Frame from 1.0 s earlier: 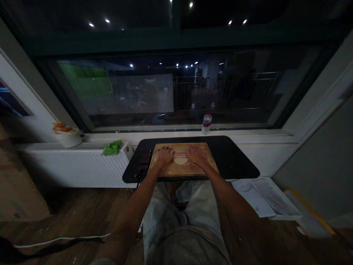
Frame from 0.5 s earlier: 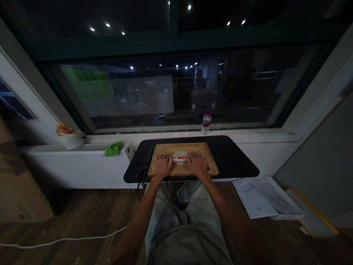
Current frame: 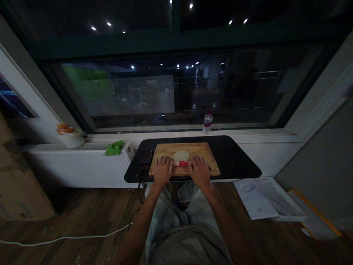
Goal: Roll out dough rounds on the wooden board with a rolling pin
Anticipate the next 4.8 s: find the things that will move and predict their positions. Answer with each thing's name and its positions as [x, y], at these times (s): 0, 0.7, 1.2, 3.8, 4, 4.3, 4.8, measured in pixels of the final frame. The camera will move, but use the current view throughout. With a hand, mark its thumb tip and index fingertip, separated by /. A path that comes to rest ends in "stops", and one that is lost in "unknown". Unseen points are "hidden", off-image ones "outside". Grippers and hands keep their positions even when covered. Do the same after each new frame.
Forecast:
wooden rolling pin with red and white label: [181, 163] [182, 162] [181, 161] [181, 155] [182, 155] [182, 156] [181, 158]
left hand: [171, 162]/[173, 160] [172, 159]/[173, 158] [171, 159]/[172, 158] [175, 156]/[177, 152] [176, 157]/[178, 152] [174, 151]/[174, 148] [173, 155]/[173, 156]

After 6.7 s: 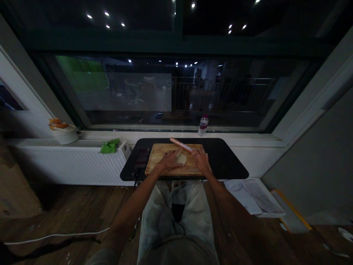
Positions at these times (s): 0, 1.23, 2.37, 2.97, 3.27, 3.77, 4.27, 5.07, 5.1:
wooden rolling pin with red and white label: [183, 146] [179, 155] [180, 157] [180, 159] [179, 159] [179, 161] [179, 162] stops
left hand: [183, 165]/[180, 149] [169, 152]/[172, 144] unknown
right hand: [193, 153]/[192, 149] [187, 149]/[186, 149] [187, 155]/[188, 146] [187, 156]/[186, 152] [188, 154]/[187, 153] [188, 155]/[187, 153] [189, 155]/[189, 153] [190, 158]/[191, 154] [190, 158]/[191, 154]

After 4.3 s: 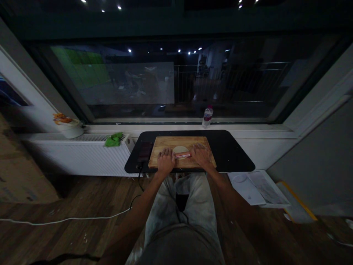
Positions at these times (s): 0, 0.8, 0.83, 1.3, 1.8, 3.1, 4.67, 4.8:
left hand: [173, 153]/[172, 150] [174, 154]/[173, 151] [174, 154]/[173, 151] [173, 153]/[173, 151] [172, 146]/[172, 144] [173, 148]/[171, 144] [180, 160]/[174, 153] [178, 158]/[174, 152]

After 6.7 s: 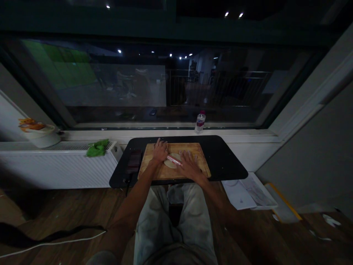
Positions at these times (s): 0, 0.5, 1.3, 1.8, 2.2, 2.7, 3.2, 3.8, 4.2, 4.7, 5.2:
wooden rolling pin with red and white label: [174, 160] [174, 152] hidden hidden hidden [174, 149] [174, 149] [174, 149] [175, 149] [177, 147] [177, 150]
left hand: [165, 148]/[167, 143] [159, 151]/[161, 148] [165, 163]/[166, 162] [166, 164]/[166, 161] [165, 163]/[166, 161] [164, 161]/[166, 158] [165, 162]/[166, 161] [166, 161]/[165, 160] [164, 161]/[166, 160] [173, 165]/[168, 156] [170, 163]/[169, 154]
right hand: [176, 164]/[178, 152] [181, 158]/[179, 155] unknown

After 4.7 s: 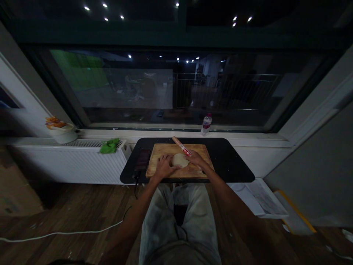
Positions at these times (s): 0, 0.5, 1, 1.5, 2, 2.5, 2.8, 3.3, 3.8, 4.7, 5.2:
left hand: [178, 165]/[174, 157] [176, 163]/[175, 154] [181, 168]/[181, 153] [186, 169]/[188, 155] [188, 168]/[190, 160] [183, 169]/[189, 160] [183, 169]/[188, 161] [180, 169]/[186, 161] [182, 168]/[186, 160] [178, 167]/[182, 158] [172, 152]/[173, 154]
right hand: [181, 156]/[182, 153] [185, 160]/[186, 158] [186, 155]/[184, 152] [187, 153]/[184, 151] [189, 151]/[187, 149] [189, 151]/[187, 149] [189, 151]/[187, 149] [189, 151]/[187, 149] [188, 151]/[186, 149] [188, 151]/[186, 149] [186, 155]/[182, 151]

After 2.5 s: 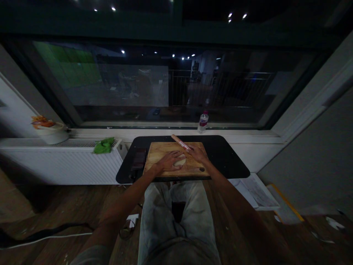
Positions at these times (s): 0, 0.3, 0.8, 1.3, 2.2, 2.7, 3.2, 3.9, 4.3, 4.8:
wooden rolling pin with red and white label: [183, 144] [183, 144] [183, 144] [183, 144] [183, 144] [178, 152] [179, 154] [177, 153] [179, 154] [179, 156]
left hand: [181, 167]/[186, 158] [180, 166]/[186, 159] [178, 167]/[183, 159] [180, 166]/[184, 158] [176, 165]/[179, 156] [169, 151]/[170, 152] [170, 148]/[172, 146] [167, 149]/[169, 144] [171, 146]/[169, 143] [169, 150]/[169, 147]

